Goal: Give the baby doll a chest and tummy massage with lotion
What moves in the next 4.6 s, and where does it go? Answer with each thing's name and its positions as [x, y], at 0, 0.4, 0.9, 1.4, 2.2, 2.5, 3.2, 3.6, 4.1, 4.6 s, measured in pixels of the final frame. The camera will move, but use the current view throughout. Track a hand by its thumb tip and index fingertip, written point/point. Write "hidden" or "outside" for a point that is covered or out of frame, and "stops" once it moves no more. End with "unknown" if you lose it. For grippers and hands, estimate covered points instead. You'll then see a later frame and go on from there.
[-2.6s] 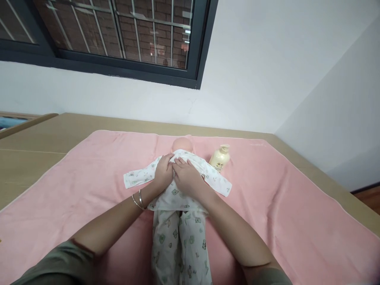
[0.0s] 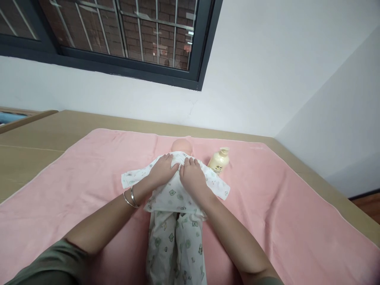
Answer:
right hand: [182, 164]/[186, 157] [184, 161]/[185, 156] [184, 162]/[185, 159] [181, 170]/[181, 164] [182, 164]/[187, 157] [184, 161]/[186, 156] [186, 162]/[184, 163] [184, 162]/[188, 155] [181, 165]/[187, 156] [181, 164]/[189, 153]

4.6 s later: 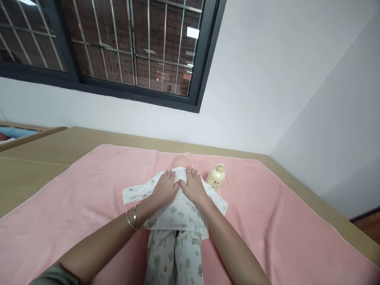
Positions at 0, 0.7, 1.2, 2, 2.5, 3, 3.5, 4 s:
right hand: [180, 179]/[188, 169] [181, 178]/[189, 171] [181, 176]/[185, 179] [180, 178]/[184, 175] [181, 180]/[184, 178] [182, 178]/[186, 176] [182, 178]/[184, 171] [181, 181]/[185, 174]

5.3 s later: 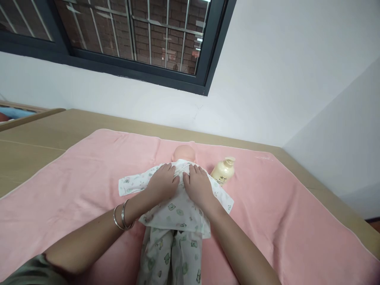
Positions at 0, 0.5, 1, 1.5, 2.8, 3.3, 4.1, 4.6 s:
right hand: [185, 173]/[189, 166] [184, 173]/[190, 166] [184, 177]/[189, 170] [186, 174]/[191, 166] [183, 173]/[189, 164] [180, 179]/[179, 166] stops

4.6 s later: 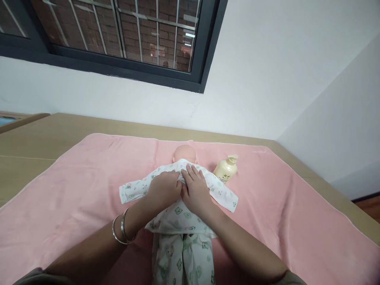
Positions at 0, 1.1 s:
baby doll in white patterned pajamas: [182, 217] [190, 218]
left hand: [175, 180]/[177, 184] [208, 152]/[214, 156]
right hand: [183, 183]/[181, 170] [228, 164]/[227, 149]

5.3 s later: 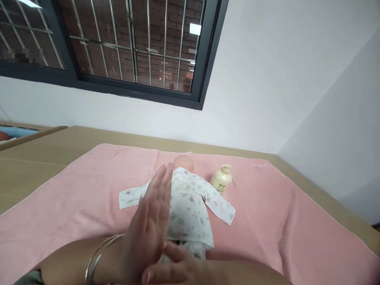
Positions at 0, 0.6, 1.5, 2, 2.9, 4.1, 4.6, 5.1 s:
left hand: [143, 192]/[160, 167] [170, 174]/[176, 171] [170, 176]/[174, 172] [170, 179]/[173, 172] [176, 183]/[177, 176] [175, 179]/[175, 175] stops

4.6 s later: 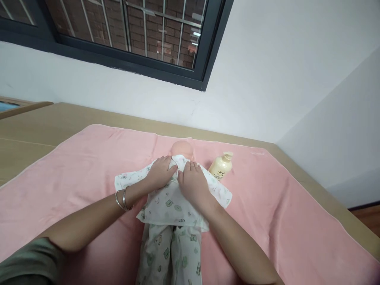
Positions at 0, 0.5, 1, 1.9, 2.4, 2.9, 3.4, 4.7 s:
left hand: [175, 164]/[174, 163] [175, 164]/[175, 160] [176, 166]/[177, 162] [177, 172]/[176, 162] [176, 166]/[175, 160] [177, 171]/[177, 161] [177, 168]/[176, 162] [177, 174]/[178, 163]

